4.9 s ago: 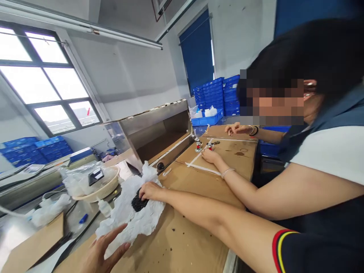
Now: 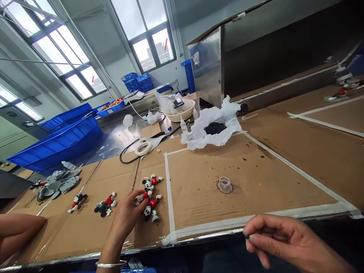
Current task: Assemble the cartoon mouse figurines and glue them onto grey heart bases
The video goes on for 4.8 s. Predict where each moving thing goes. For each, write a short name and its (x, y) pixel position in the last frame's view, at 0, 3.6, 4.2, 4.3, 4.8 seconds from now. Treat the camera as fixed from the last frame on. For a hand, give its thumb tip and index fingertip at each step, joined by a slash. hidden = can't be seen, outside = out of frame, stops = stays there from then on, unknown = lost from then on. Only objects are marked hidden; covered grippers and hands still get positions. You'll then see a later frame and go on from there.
cartoon mouse figurine with red shorts: (142, 198) outside outside outside outside
left hand: (148, 198)/(145, 192) outside/(225, 271) (223, 270)/outside (223, 269)/outside (223, 267)/outside

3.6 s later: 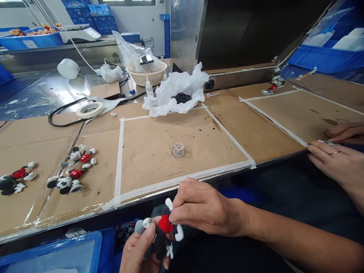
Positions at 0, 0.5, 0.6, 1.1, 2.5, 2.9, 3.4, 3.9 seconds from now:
cartoon mouse figurine with red shorts: (162, 230) (164, 237) (165, 238) (163, 239) (157, 224) (156, 226) (159, 227) (162, 228)
left hand: (156, 222)/(162, 218) (160, 218)/(168, 225) (160, 217)/(169, 229) (160, 215)/(166, 228) (160, 229)/(149, 213) (167, 231)/(151, 225) unknown
right hand: (176, 219)/(172, 220) (180, 223)/(175, 228) (181, 225)/(176, 230) (177, 226)/(172, 226) (173, 220)/(175, 227) (171, 221)/(169, 226) (172, 223)/(172, 228) (175, 222)/(178, 227)

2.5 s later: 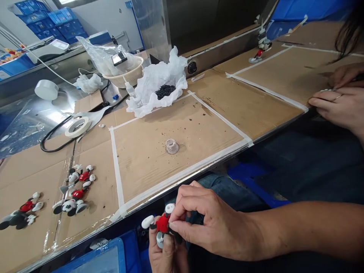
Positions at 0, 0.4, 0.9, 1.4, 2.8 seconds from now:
left hand: (166, 230)/(154, 217) (175, 229)/(159, 227) unknown
right hand: (173, 221)/(176, 227) (172, 222)/(172, 227) (173, 224)/(174, 229) (177, 222)/(180, 226) (178, 217)/(173, 219)

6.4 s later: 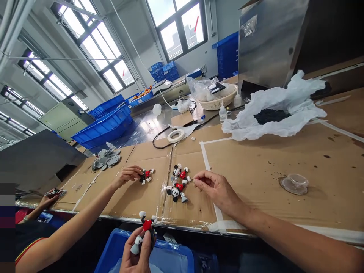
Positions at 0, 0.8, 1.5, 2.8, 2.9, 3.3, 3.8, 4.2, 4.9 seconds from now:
cartoon mouse figurine with red shorts: (146, 229) (152, 194) (161, 195) (162, 199) stops
small black tail piece: (191, 180) (189, 184) (190, 184) (195, 200) (195, 197) (199, 206) (196, 197) (201, 207) (195, 209)
left hand: (147, 229)/(140, 227) (153, 194)/(147, 193) (161, 210)/(153, 199) unknown
right hand: (194, 180)/(193, 182) (189, 186)/(189, 185) (189, 184)/(191, 185) (195, 200)/(196, 198) (195, 200)/(196, 198) (196, 201)/(197, 201) (196, 190)/(198, 194) (199, 199)/(201, 201) (198, 211)/(193, 211)

